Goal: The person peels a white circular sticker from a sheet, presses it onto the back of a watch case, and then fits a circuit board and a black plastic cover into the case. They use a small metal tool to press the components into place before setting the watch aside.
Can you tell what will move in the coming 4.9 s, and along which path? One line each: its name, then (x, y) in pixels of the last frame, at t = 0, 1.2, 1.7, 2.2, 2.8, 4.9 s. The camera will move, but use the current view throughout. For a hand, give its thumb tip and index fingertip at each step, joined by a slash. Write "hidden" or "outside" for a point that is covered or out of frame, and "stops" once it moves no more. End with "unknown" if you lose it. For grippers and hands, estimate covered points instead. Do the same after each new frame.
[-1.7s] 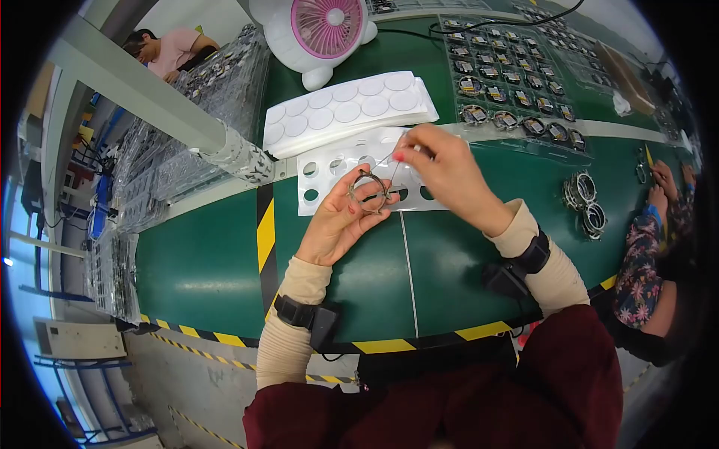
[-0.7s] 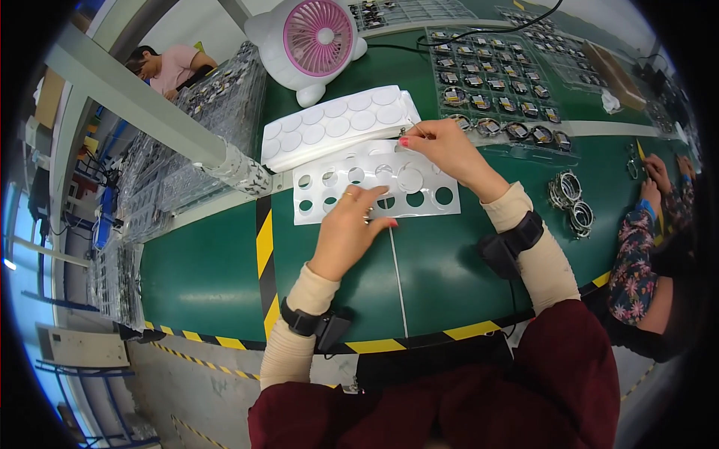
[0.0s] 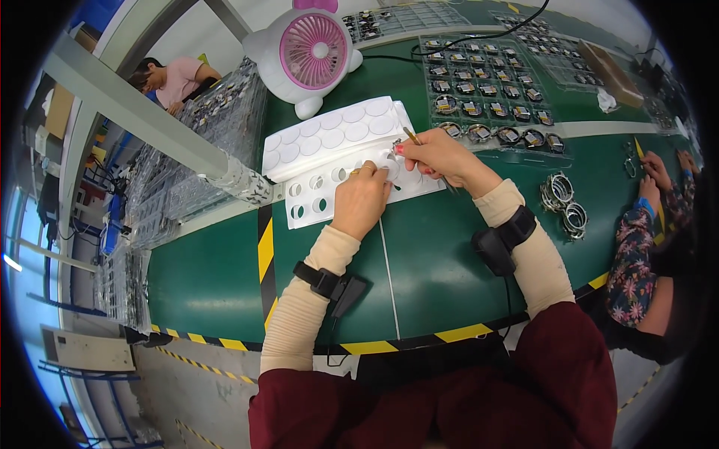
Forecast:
metal tweezers: (428, 158) (431, 125) (445, 107) (443, 105) hidden (453, 227)
sheet of white round stickers: (331, 132) (331, 132) (338, 129) (330, 132) (383, 256) (391, 281)
white round sticker: hidden hidden hidden hidden (434, 215) (419, 195)
left hand: (388, 186)/(386, 172) (389, 184)/(391, 176) (353, 150)/(349, 138) (349, 136)/(348, 130) (391, 286)/(386, 274) (372, 194)/(409, 194)
right hand: (398, 149)/(408, 163) (419, 142)/(426, 151) (422, 115)/(425, 125) (422, 113)/(423, 125) (426, 222)/(413, 182) (422, 194)/(420, 198)

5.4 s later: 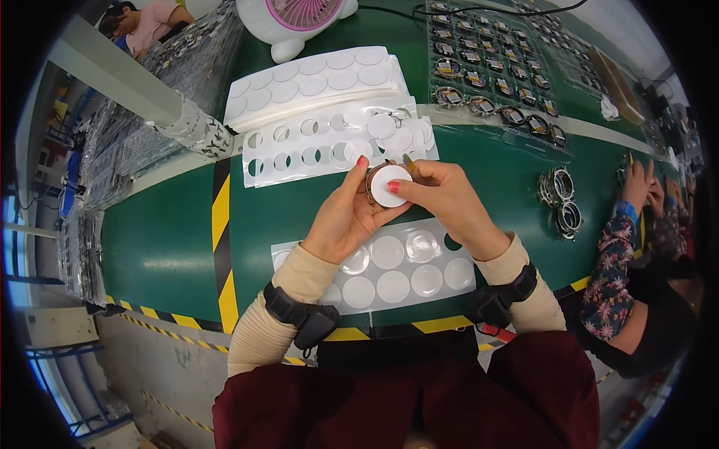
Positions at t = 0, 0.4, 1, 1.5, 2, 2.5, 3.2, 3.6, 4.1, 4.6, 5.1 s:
metal tweezers: (413, 172) (409, 172) (417, 166) (417, 167) (415, 169) (404, 171) (412, 170) (428, 183) (412, 177) (399, 172) (398, 173)
white round sticker: (391, 185) (387, 189) (389, 187) (389, 188) (389, 188) (392, 196) (387, 190) (385, 165) (381, 131) stops
left hand: (358, 159)/(392, 164) (364, 164)/(393, 165) (365, 164)/(395, 166) (364, 164)/(395, 167) (363, 163)/(394, 166) (369, 165)/(399, 170) (366, 162)/(391, 169) (350, 157)/(376, 169) (355, 158)/(382, 171) (363, 164)/(389, 170) (361, 164)/(390, 169)
right hand: (397, 187)/(392, 185) (389, 190)/(390, 184) (390, 186)/(400, 170) (390, 190)/(400, 174) (386, 189)/(398, 175) (385, 180)/(385, 184) (387, 190)/(396, 168) (403, 173)/(403, 159) (393, 136)/(398, 111) (377, 182)/(379, 171) (378, 185)/(378, 173)

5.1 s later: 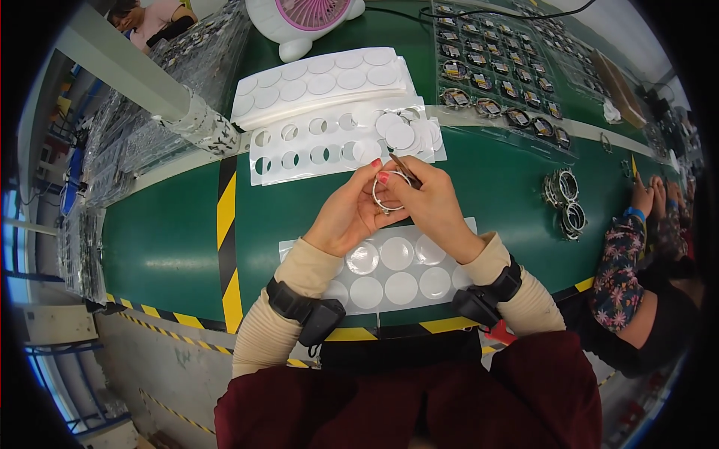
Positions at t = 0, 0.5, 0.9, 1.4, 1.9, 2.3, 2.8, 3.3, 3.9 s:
silver watch case ring: (391, 191) (391, 191) (392, 191) (391, 189) (386, 184) (388, 181) (382, 179) (378, 176) (375, 179)
metal tweezers: (407, 173) (406, 170) (406, 169) (405, 170) (414, 164) (395, 200) (401, 192) (424, 108) (392, 103)
right hand: (387, 184)/(387, 172) (385, 189)/(384, 175) (388, 183)/(384, 176) (393, 180)/(385, 172) (405, 173)/(400, 159) (392, 198)/(385, 188) (402, 186)/(398, 178) (419, 113)/(421, 108) (395, 109)/(392, 105)

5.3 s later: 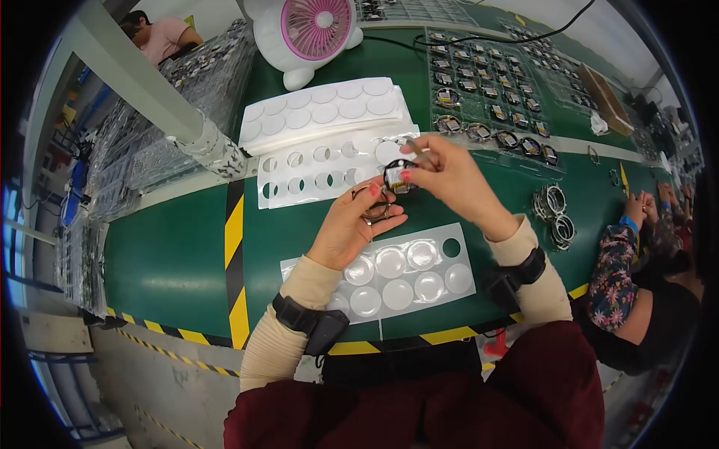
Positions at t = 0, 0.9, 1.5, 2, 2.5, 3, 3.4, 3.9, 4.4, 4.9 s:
silver watch case ring: (372, 204) (376, 217) (387, 197) (394, 200) (399, 204) (402, 211) (404, 213) (405, 216) (405, 222) (404, 215)
metal tweezers: (422, 157) (427, 224) (445, 221) (452, 211) hidden hidden hidden (428, 261) (425, 275) (430, 256)
black watch cover with circuit board: (400, 176) (399, 185) (437, 180) (442, 184) (409, 206) (408, 212) (409, 215) (410, 217) (408, 224) (405, 219)
left hand: (366, 184)/(384, 183) (387, 200)/(395, 200) (361, 179)/(397, 182) (370, 190)/(396, 177) (389, 216)/(401, 181) (392, 226)/(404, 186) (393, 228)/(409, 189) (396, 233)/(410, 191) (398, 246)/(410, 197) (398, 234)/(404, 196)
right hand: (405, 171)/(400, 152) (418, 194)/(388, 171) (461, 181)/(425, 165) (464, 185)/(429, 169) (419, 226)/(418, 203) (411, 236)/(415, 212) (409, 241)/(417, 220) (409, 245)/(416, 218) (406, 256)/(416, 229) (410, 234)/(412, 219)

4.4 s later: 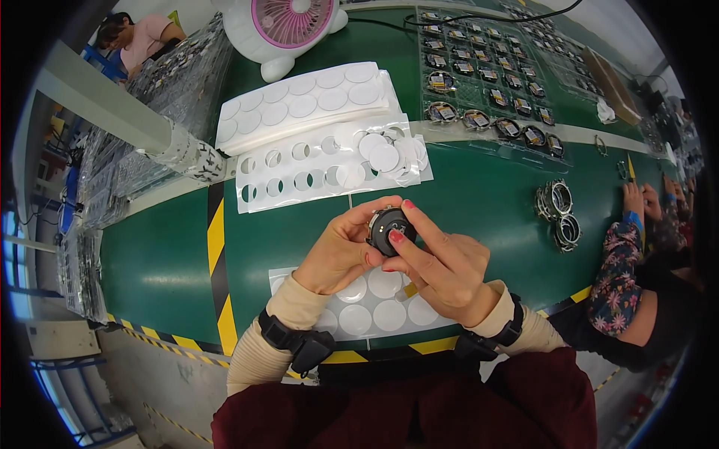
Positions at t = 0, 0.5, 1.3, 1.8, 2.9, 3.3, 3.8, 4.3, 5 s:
silver watch case ring: (389, 229) (390, 221) (401, 215) (400, 221) (396, 224) (397, 220) (392, 217) (372, 221) (369, 220)
metal tweezers: (411, 288) (417, 267) (439, 209) (438, 215) (428, 217) (426, 214) (435, 201) (478, 198) (432, 237)
black watch cover with circuit board: (392, 232) (389, 226) (402, 220) (401, 225) (397, 228) (399, 223) (392, 217) (372, 221) (369, 220)
left hand: (380, 259)/(396, 199) (382, 242)/(390, 197) (395, 232)/(400, 198) (395, 241)/(399, 206) (396, 238)/(397, 200) (399, 231)/(392, 188) (388, 227)/(394, 191) (367, 212)/(373, 203) (367, 214)/(371, 198)
right hand: (390, 266)/(401, 238) (395, 242)/(397, 227) (408, 222)/(402, 205) (408, 226)/(399, 208) (405, 230)/(394, 216) (405, 217)/(395, 203) (409, 213)/(401, 202) (467, 174)/(439, 184) (420, 236)/(416, 228)

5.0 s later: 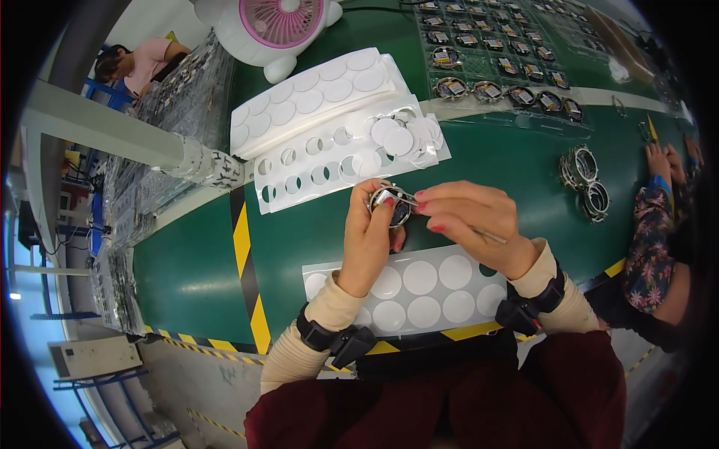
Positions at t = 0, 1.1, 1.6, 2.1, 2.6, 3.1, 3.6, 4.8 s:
silver watch case ring: (389, 207) (390, 198) (399, 207) (413, 216) (420, 203) (456, 120) (477, 63) (477, 63)
metal tweezers: (452, 218) (477, 216) (452, 196) (443, 200) (485, 132) (514, 79) (530, 43) (390, 184)
black watch cover with circuit board: (389, 207) (390, 198) (399, 207) (413, 216) (420, 203) (456, 120) (477, 63) (477, 63)
silver watch case ring: hidden hidden hidden hidden (629, 108) (629, 108) (629, 108) (371, 179)
left hand: (386, 201)/(388, 184) (385, 200)/(380, 182) (398, 209)/(393, 187) (406, 216)/(394, 167) (410, 211)/(395, 161) (409, 205)/(405, 171) (413, 208)/(417, 180) (357, 185)/(362, 144)
right hand: (440, 218)/(434, 211) (472, 211)/(455, 200) (423, 211)/(416, 184) (424, 227)/(406, 192) (429, 201)/(411, 171) (495, 48)/(495, 44) (536, 68)/(542, 57) (374, 193)/(373, 186)

